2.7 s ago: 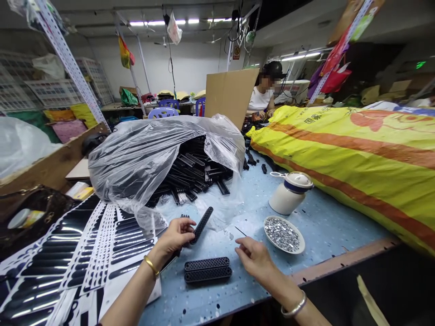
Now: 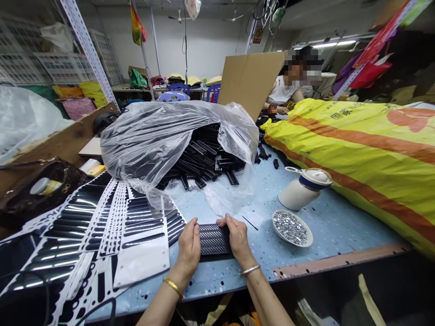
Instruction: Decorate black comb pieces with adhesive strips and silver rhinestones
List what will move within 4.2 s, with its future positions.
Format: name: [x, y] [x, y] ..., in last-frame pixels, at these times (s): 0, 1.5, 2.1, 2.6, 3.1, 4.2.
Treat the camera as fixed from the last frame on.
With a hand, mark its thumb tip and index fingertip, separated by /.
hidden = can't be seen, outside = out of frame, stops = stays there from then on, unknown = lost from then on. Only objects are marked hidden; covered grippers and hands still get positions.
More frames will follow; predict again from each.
left hand: [196, 225]/[198, 219] [187, 221]/[190, 214] [190, 213]/[196, 216] [192, 223]/[195, 215] [189, 223]/[189, 215] [195, 232]/[195, 223]
right hand: [227, 212]/[218, 225] [223, 214]/[218, 217] [222, 212]/[221, 221] [229, 212]/[219, 218] [259, 221]/[254, 220] [287, 232]/[289, 231]

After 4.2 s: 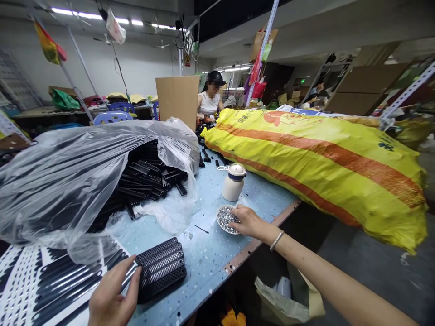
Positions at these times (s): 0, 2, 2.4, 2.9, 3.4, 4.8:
pinch of silver rhinestones: [230, 223] [210, 216] [162, 254] [165, 251] stops
left hand: [135, 269]/[135, 258] [132, 269]/[135, 251] [138, 268]/[145, 249] [138, 270]/[146, 258] [142, 264]/[148, 264] [134, 278]/[148, 253]
right hand: [230, 224]/[232, 221] [206, 219]/[204, 223] [162, 254]/[159, 260] [176, 238]/[170, 242] [172, 241]/[170, 244] [186, 245]/[171, 240]

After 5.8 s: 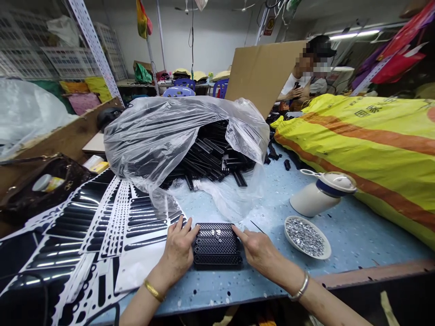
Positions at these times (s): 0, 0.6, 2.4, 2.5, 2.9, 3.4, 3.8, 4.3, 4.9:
left hand: [184, 242]/[200, 226] [185, 238]/[200, 225] [186, 231]/[198, 232] [185, 231]/[199, 230] [191, 245]/[209, 233] [196, 251]/[213, 234] stops
right hand: [249, 245]/[229, 227] [248, 242]/[229, 227] [253, 241]/[231, 227] [252, 241]/[231, 227] [242, 239]/[226, 229] [243, 243]/[222, 233] [252, 252]/[229, 233] [255, 251]/[231, 234] [257, 252]/[234, 233]

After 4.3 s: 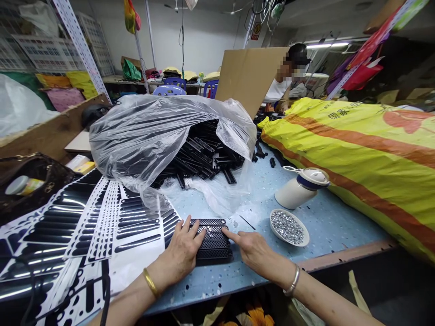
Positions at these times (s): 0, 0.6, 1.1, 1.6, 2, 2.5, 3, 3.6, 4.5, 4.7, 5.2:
left hand: [188, 247]/[206, 230] [189, 247]/[206, 230] [187, 245]/[202, 230] [185, 246]/[199, 229] [177, 247]/[191, 229] [190, 250]/[209, 231] [190, 249]/[207, 234] [189, 250]/[207, 234] [184, 251]/[201, 235] [177, 254]/[194, 236] [172, 254]/[191, 237]
right hand: [244, 243]/[222, 229] [246, 244]/[225, 227] [243, 247]/[222, 225] [242, 247]/[223, 226] [242, 247]/[224, 226] [236, 248]/[215, 233] [234, 255]/[211, 236] [251, 256]/[225, 237] [251, 249]/[225, 236] stops

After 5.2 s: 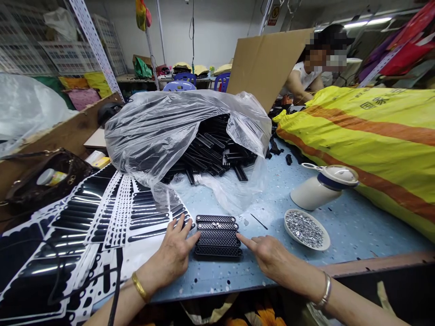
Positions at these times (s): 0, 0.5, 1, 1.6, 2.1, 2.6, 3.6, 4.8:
pinch of silver rhinestones: [217, 225] [216, 225] [218, 231] [219, 239] [217, 241] [217, 241] [217, 241] hidden
left hand: [181, 248]/[199, 233] [211, 227]/[215, 225] [210, 228]/[215, 233] [202, 243]/[209, 242] [199, 253]/[212, 242] [196, 253]/[211, 242] [183, 251]/[200, 243] [181, 252]/[198, 235]
right hand: [260, 249]/[235, 235] [221, 224]/[220, 230] [225, 228]/[223, 235] [230, 243]/[221, 240] [246, 261]/[225, 245] [258, 258]/[236, 244] [259, 260]/[235, 243] [251, 252]/[235, 242]

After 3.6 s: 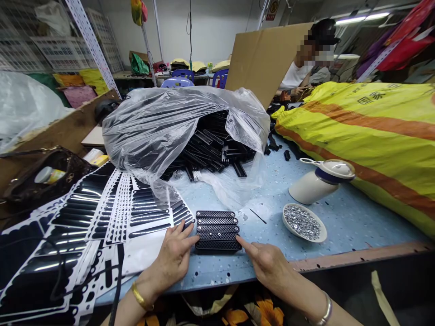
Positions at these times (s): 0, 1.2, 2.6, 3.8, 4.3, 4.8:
left hand: [184, 246]/[200, 238] [182, 247]/[199, 230] [196, 262]/[212, 244] stops
right hand: [259, 253]/[235, 237] [251, 245]/[235, 236] [246, 269]/[223, 245] [250, 257]/[236, 244] [261, 274]/[235, 246] [238, 245]/[235, 250]

